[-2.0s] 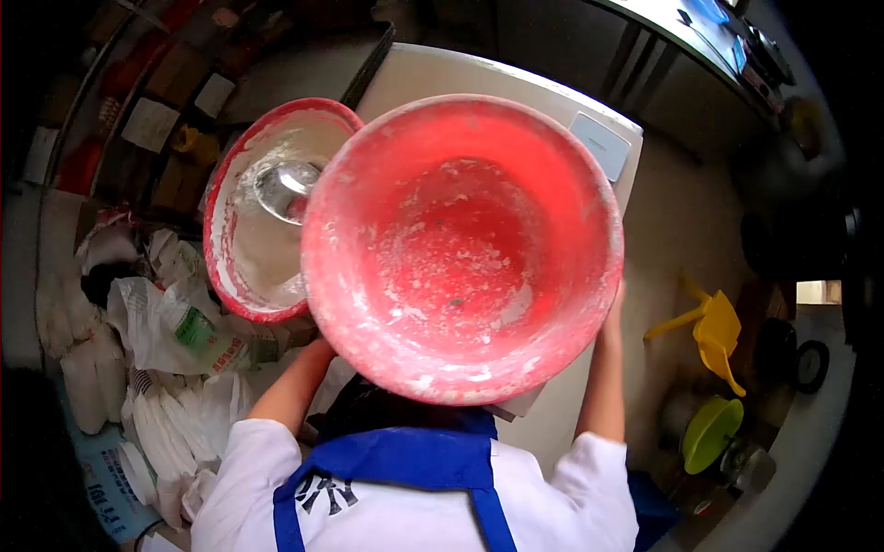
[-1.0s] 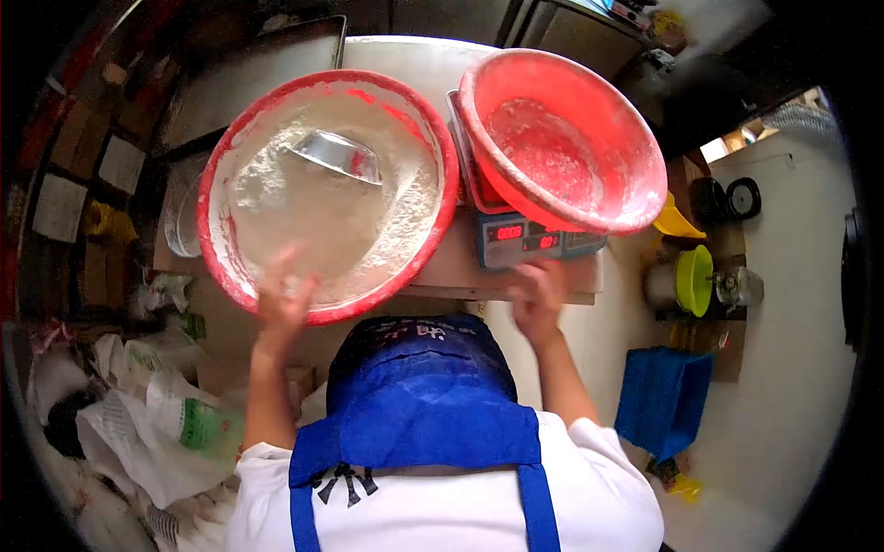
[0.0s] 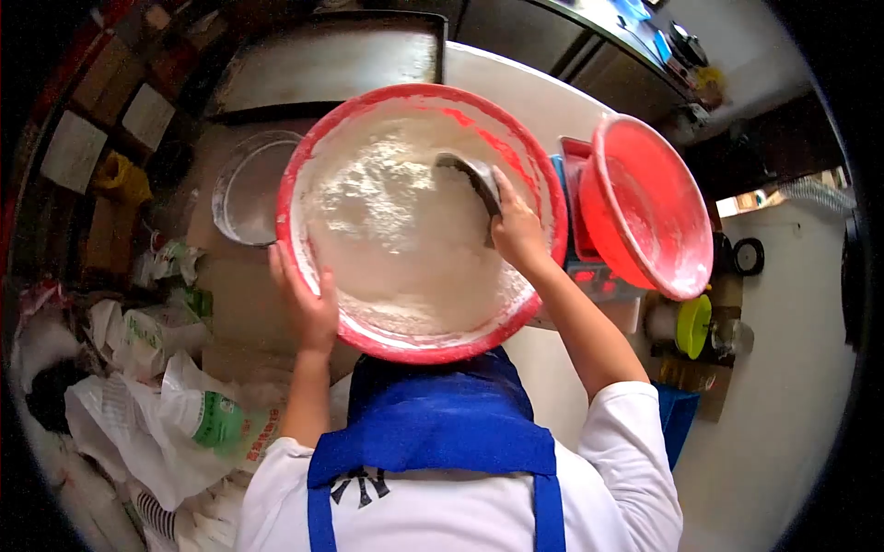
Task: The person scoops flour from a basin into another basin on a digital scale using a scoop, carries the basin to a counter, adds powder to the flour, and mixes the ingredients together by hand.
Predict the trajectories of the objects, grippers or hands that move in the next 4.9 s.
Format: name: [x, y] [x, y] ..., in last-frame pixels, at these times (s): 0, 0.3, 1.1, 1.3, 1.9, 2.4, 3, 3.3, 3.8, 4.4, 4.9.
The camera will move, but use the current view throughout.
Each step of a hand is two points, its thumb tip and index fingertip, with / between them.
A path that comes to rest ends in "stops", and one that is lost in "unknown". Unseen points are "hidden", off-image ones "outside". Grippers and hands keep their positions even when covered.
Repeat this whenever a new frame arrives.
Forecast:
steel scoop bowl: [471, 182] [451, 196] [451, 215] [450, 216] [480, 186] [637, 162] [653, 187] [649, 179] [705, 173] [447, 221] [409, 248]
left hand: [327, 272]/[283, 244] [334, 263]/[291, 233] [342, 275]/[306, 239] [341, 279]/[306, 245] [349, 279]/[318, 251] [367, 271]/[339, 250] [373, 268]/[348, 251] [365, 272]/[341, 255] [361, 274]/[335, 250] [332, 281]/[308, 252] [329, 285]/[302, 249]
right hand: [502, 217]/[499, 171] [459, 222]/[460, 188] [482, 236]/[477, 231] [481, 238]/[475, 238] [537, 222]/[520, 217] [678, 210]/[668, 203] [693, 207]/[693, 180] [693, 211]/[689, 183] [739, 210]/[748, 191] [490, 254]/[475, 211] [417, 280]/[414, 239]

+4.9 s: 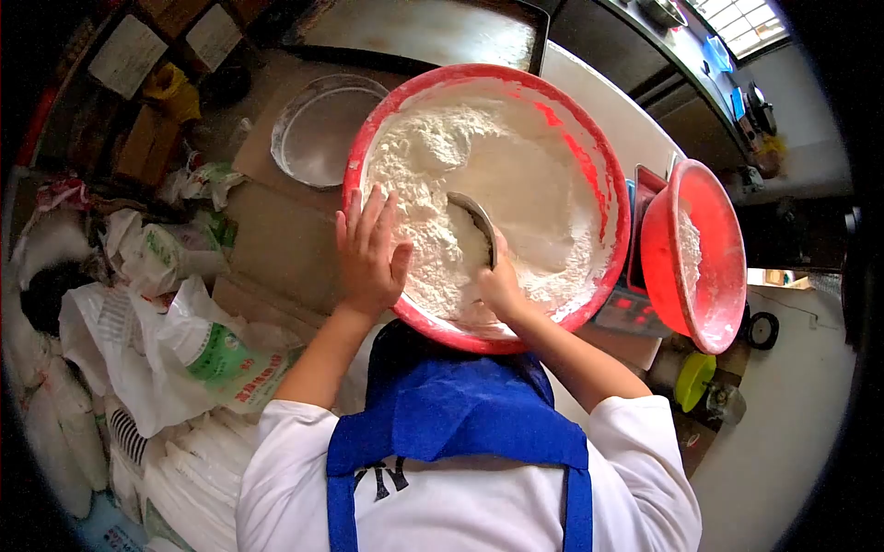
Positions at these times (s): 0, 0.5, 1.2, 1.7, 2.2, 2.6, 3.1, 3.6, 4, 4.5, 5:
large red flour basin: [486, 208] [493, 214] [503, 223] [545, 221] [550, 225] [543, 226] [541, 232] [525, 225] [495, 205] [479, 195] [477, 198]
steel scoop bowl: [471, 229] [475, 232] [513, 213] [664, 196] [733, 264] [732, 257] [764, 288] [734, 235] [527, 119] [472, 155] [450, 175]
right hand: [484, 262]/[492, 221] [486, 255]/[479, 233] [552, 244]/[541, 230] [682, 238]/[671, 232] [741, 294]/[748, 269] [745, 280]/[749, 257] [773, 307]/[786, 290] [741, 281]/[750, 261] [547, 147]/[562, 117] [489, 179]/[500, 148] [471, 192]/[464, 184]

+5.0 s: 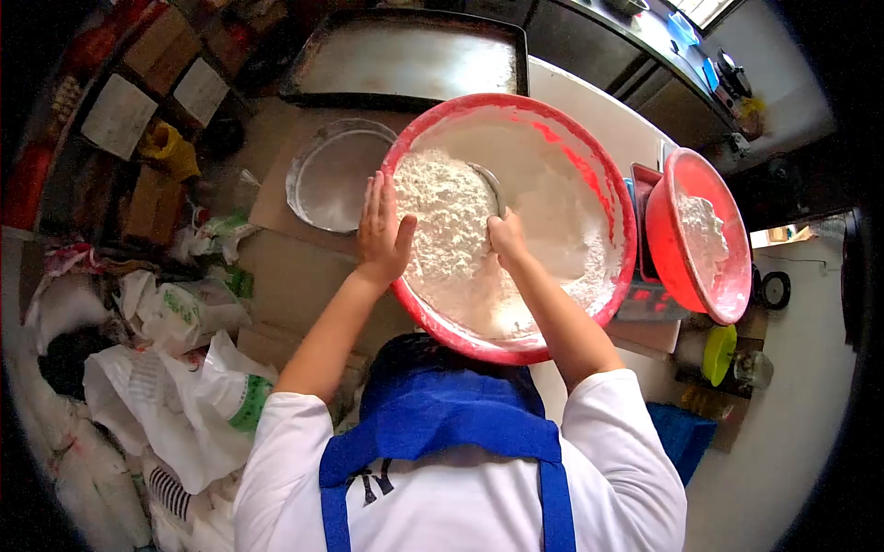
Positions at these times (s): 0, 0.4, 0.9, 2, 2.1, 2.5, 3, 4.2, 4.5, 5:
large red flour basin: [508, 229] [518, 231] [533, 237] [548, 233] [545, 232] [543, 233] hidden [515, 231] stops
steel scoop bowl: [472, 207] [493, 214] [552, 199] [738, 243] [733, 230] [745, 228] [774, 246] [573, 236] [548, 249] [526, 246]
left hand: [417, 218]/[387, 175] [419, 219]/[392, 176] [431, 221]/[402, 178] [462, 214]/[437, 182] [457, 215]/[431, 184] [447, 213]/[423, 181] unknown
right hand: [494, 220]/[486, 214] [524, 228]/[515, 219] [589, 219]/[575, 207] [752, 256]/[751, 246] [750, 248]/[754, 234] [756, 249]/[763, 225] [783, 269]/[794, 253] [601, 244]/[590, 212] [570, 264]/[555, 235] [545, 259]/[532, 252]

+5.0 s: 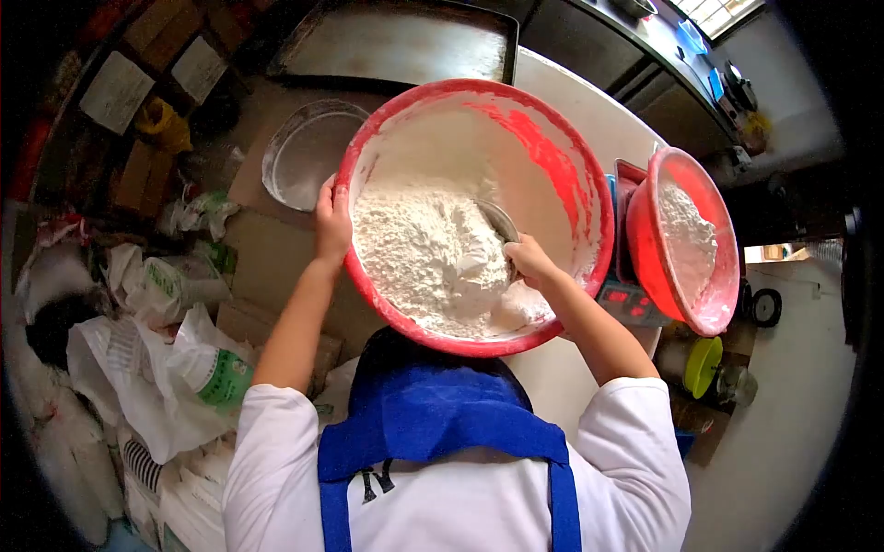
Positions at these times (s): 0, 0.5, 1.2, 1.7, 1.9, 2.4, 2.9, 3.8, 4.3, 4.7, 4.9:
large red flour basin: [474, 218] [482, 224] [492, 222] [487, 222] [494, 223] [496, 226] [490, 223] [471, 220] [467, 221] stops
steel scoop bowl: [486, 237] [495, 226] [672, 185] [734, 254] [731, 254] [723, 242] [762, 264] [468, 130] [483, 173] [491, 199] [440, 223]
left hand: [340, 187]/[343, 175] [344, 192]/[347, 179] [356, 190]/[360, 179] [358, 191]/[360, 181] [363, 190]/[365, 180] [365, 188]/[366, 178] [357, 192]/[361, 181] [336, 192]/[340, 180] [336, 192]/[342, 180] [326, 227]/[339, 218] [326, 223]/[332, 211]
right hand: [505, 251]/[493, 244] [535, 239]/[522, 228] [694, 222]/[683, 212] [743, 278]/[735, 267] [742, 276]/[739, 266] [739, 266]/[748, 241] [772, 285]/[787, 267] [495, 146]/[495, 123] [516, 188]/[516, 159] [520, 226]/[524, 187] [468, 248]/[467, 211]

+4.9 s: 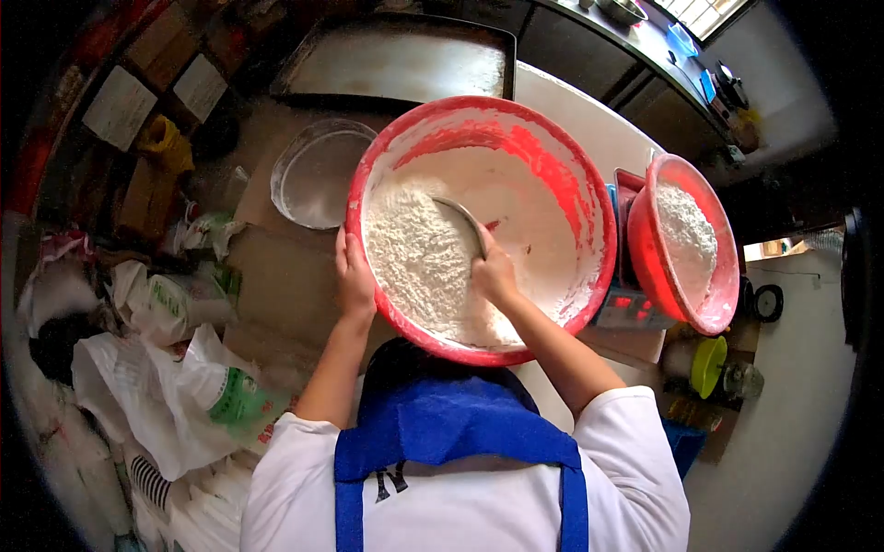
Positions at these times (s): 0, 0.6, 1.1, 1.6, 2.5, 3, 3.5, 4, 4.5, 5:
large red flour basin: [481, 230] [491, 229] [504, 236] [515, 234] [536, 235] [538, 239] [536, 241] [526, 242] [489, 238] [470, 234]
steel scoop bowl: [456, 235] [460, 236] [502, 222] [575, 182] [737, 258] [732, 249] [761, 254] [760, 229] [548, 243] [458, 258]
left hand: [348, 235]/[352, 223] [394, 255]/[366, 206] [407, 256]/[381, 209] [415, 252]/[390, 208] [444, 242]/[428, 211] [440, 243]/[424, 211] [441, 246]/[423, 213] [426, 247]/[410, 218] [361, 243]/[355, 226] [374, 246]/[349, 216]
right hand: [484, 259]/[482, 223] [489, 243]/[479, 232] [535, 230]/[526, 221] [612, 200]/[599, 199] [749, 277]/[746, 268] [744, 271]/[751, 247] [777, 276]/[787, 250] [771, 270]/[773, 260] [580, 255]/[568, 222] [470, 286]/[478, 260]

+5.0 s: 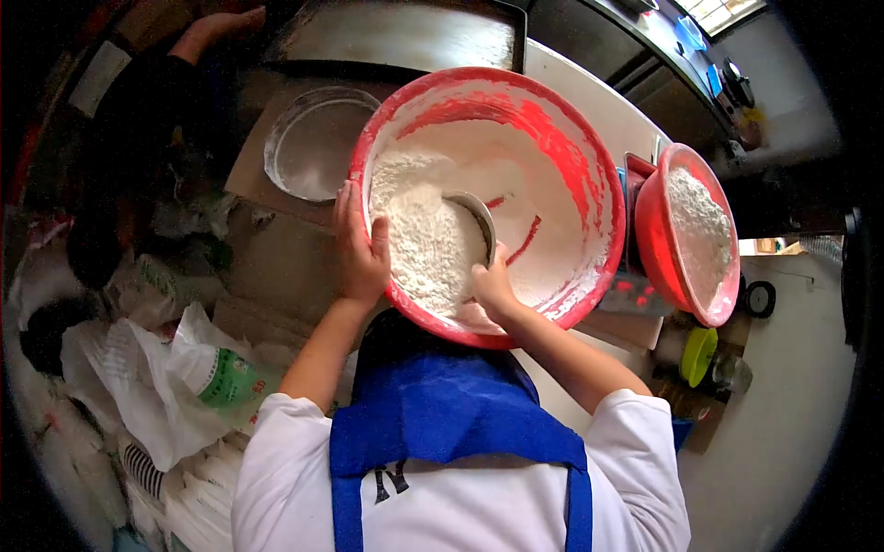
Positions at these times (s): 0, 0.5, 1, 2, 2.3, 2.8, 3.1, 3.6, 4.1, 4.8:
large red flour basin: [488, 208] [482, 209] [500, 213] [542, 215] [545, 215] [542, 212] [543, 213] [550, 216] [552, 225] [543, 221]
steel scoop bowl: [466, 233] [443, 211] [469, 212] [707, 184] [753, 239] [740, 255] [744, 242] [756, 247] [774, 257] [753, 207]
left hand: [381, 218]/[354, 185] [386, 221]/[359, 184] [384, 222]/[365, 188] [429, 216]/[412, 183] [437, 214]/[424, 182] [435, 211]/[421, 183] [436, 211]/[423, 183] [447, 214]/[430, 182] [467, 235]/[445, 195] [466, 243]/[443, 203]
right hand: [478, 263]/[486, 236] [459, 233]/[450, 222] [497, 237]/[482, 226] [721, 231]/[713, 218] [756, 273]/[749, 260] [744, 281]/[739, 273] [749, 270]/[750, 254] [771, 271]/[781, 247] [783, 283]/[793, 267] [760, 250]/[754, 240]

